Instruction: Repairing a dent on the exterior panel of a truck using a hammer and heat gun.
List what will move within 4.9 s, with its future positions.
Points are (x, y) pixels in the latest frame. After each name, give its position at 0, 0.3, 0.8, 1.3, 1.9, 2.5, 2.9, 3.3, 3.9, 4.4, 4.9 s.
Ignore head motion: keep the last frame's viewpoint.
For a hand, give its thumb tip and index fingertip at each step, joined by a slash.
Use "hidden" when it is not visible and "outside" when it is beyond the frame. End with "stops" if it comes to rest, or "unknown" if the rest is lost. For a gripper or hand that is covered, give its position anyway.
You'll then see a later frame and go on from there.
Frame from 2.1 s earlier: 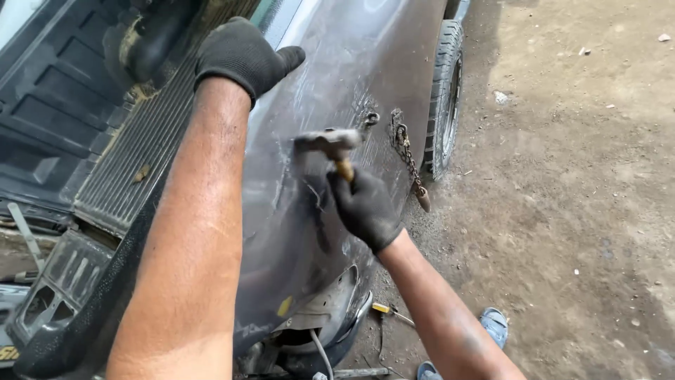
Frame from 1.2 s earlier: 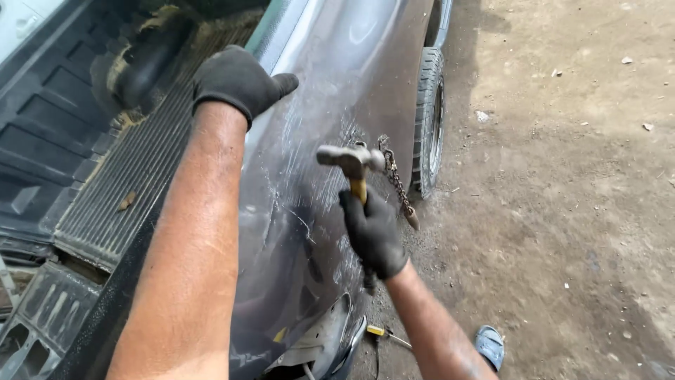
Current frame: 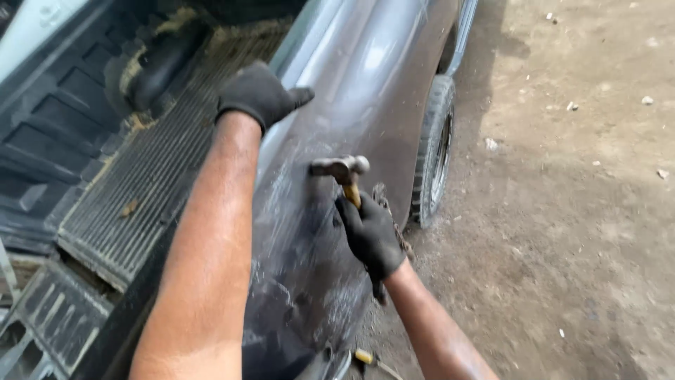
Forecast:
ball-peen hammer with yellow handle: (351, 193) (349, 185) (352, 166) (350, 153) (337, 168) (354, 153) (369, 172) (369, 149) (370, 184) (383, 184) (370, 199)
left hand: (311, 94)/(263, 80) (312, 89)/(260, 73) (313, 88)/(261, 76) (313, 87)/(261, 78) (313, 87)/(261, 75) (311, 87)/(259, 82) (303, 86)/(249, 78) (302, 91)/(254, 91) (303, 85)/(249, 77) stops
right hand: (342, 204)/(338, 205) (335, 192)/(335, 188) (339, 173)/(338, 174) (338, 158)/(335, 154) (334, 173)/(332, 160) (344, 165)/(343, 163) (352, 168)/(353, 164) (357, 157)/(357, 164) (354, 182)/(352, 176) (365, 185)/(362, 189) (357, 196)/(358, 193)

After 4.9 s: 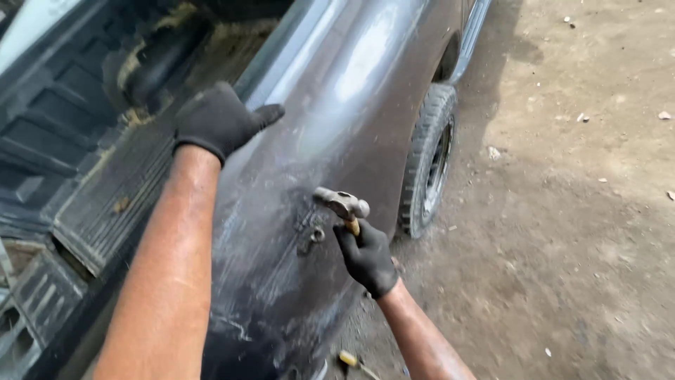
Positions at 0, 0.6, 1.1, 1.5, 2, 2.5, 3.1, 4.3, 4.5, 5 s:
ball-peen hammer with yellow handle: (352, 225) (340, 186) (329, 194) (364, 193) (353, 197) (335, 198) (329, 190) (311, 202) (327, 193) (316, 184)
right hand: (338, 222)/(341, 218) (338, 189)/(338, 189) (329, 195)/(331, 190) (359, 190)/(357, 191) (340, 201)/(339, 198) (328, 206)/(327, 198) (320, 200)/(319, 191) (308, 201)/(307, 186) (310, 195)/(305, 179) (305, 195)/(302, 183)

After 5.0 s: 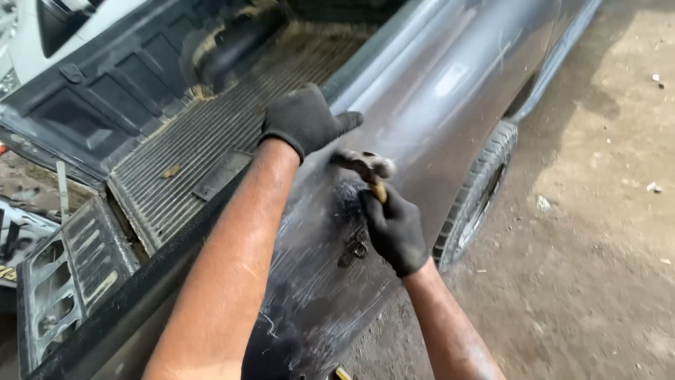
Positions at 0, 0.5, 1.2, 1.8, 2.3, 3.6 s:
ball-peen hammer with yellow handle: (378, 191) (362, 208) (392, 217) (373, 230) (389, 253) (348, 280)
left hand: (362, 116)/(311, 92) (361, 110)/(311, 86) (361, 108)/(315, 84) (360, 102)/(315, 100) (357, 97)/(309, 84) (361, 107)/(314, 71)
right hand: (365, 199)/(363, 187) (360, 208)/(355, 197) (374, 220)/(371, 211) (356, 238)/(353, 235) (377, 256)/(367, 260) (341, 278)/(337, 276)

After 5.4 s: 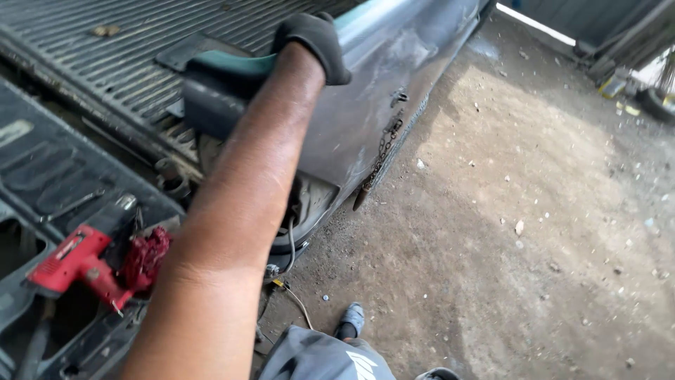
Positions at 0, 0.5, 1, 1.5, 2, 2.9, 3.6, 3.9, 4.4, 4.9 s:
ball-peen hammer with yellow handle: hidden hidden (398, 297) (397, 190) (398, 180) (382, 194) (268, 306) (208, 366) (160, 292) (161, 299)
red rag: (146, 259) (146, 259) (146, 259) (146, 259) (146, 259) (146, 259) (146, 259) (146, 259) (146, 259) (111, 340)
left hand: (344, 78)/(315, 24) (293, 77)/(288, 43) (312, 128)/(272, 64) (328, 149)/(266, 94) (323, 142)/(266, 101) (312, 153)/(257, 116) (322, 338)/(306, 338) outside outside (108, 342)/(113, 335)

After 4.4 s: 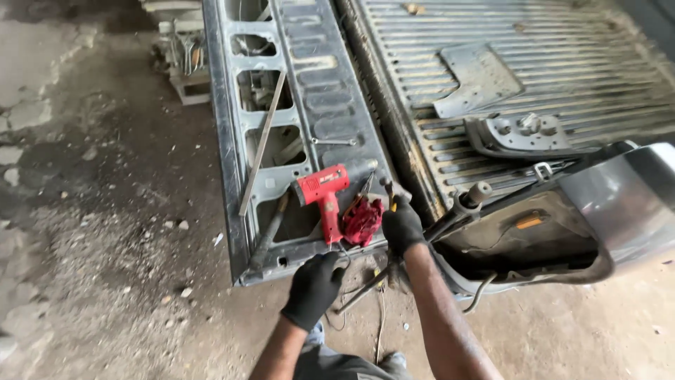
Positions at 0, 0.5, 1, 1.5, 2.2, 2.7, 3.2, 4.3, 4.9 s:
ball-peen hammer with yellow handle: (393, 208) (392, 213) (388, 214) (354, 243) hidden hidden hidden hidden hidden
red rag: (363, 221) (366, 221) (329, 260) (419, 339) (523, 276) (568, 272) (670, 294) (576, 242) (569, 226)
chain with metal weight handle: (596, 249) (596, 249) (596, 249) (596, 249) (596, 249) (569, 247) (606, 261) (620, 303) (600, 289)
left hand: (340, 271)/(337, 257) (355, 216)/(356, 214) (317, 255)/(322, 241) (381, 338)/(395, 326) (537, 278)/(530, 266) (583, 270)/(571, 263) outside/(673, 290) (572, 237)/(580, 230) (569, 215)/(563, 214)
right hand: (390, 211)/(395, 195) (386, 216)/(390, 205) (359, 251)/(362, 228) (467, 356)/(459, 355) (605, 359)/(588, 358) (595, 293)/(588, 285) (593, 336)/(581, 303) unknown

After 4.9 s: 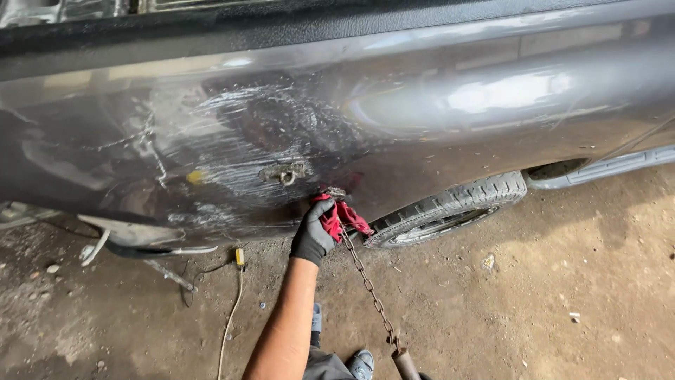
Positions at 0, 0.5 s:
chain with metal weight handle: (371, 292) (358, 300)

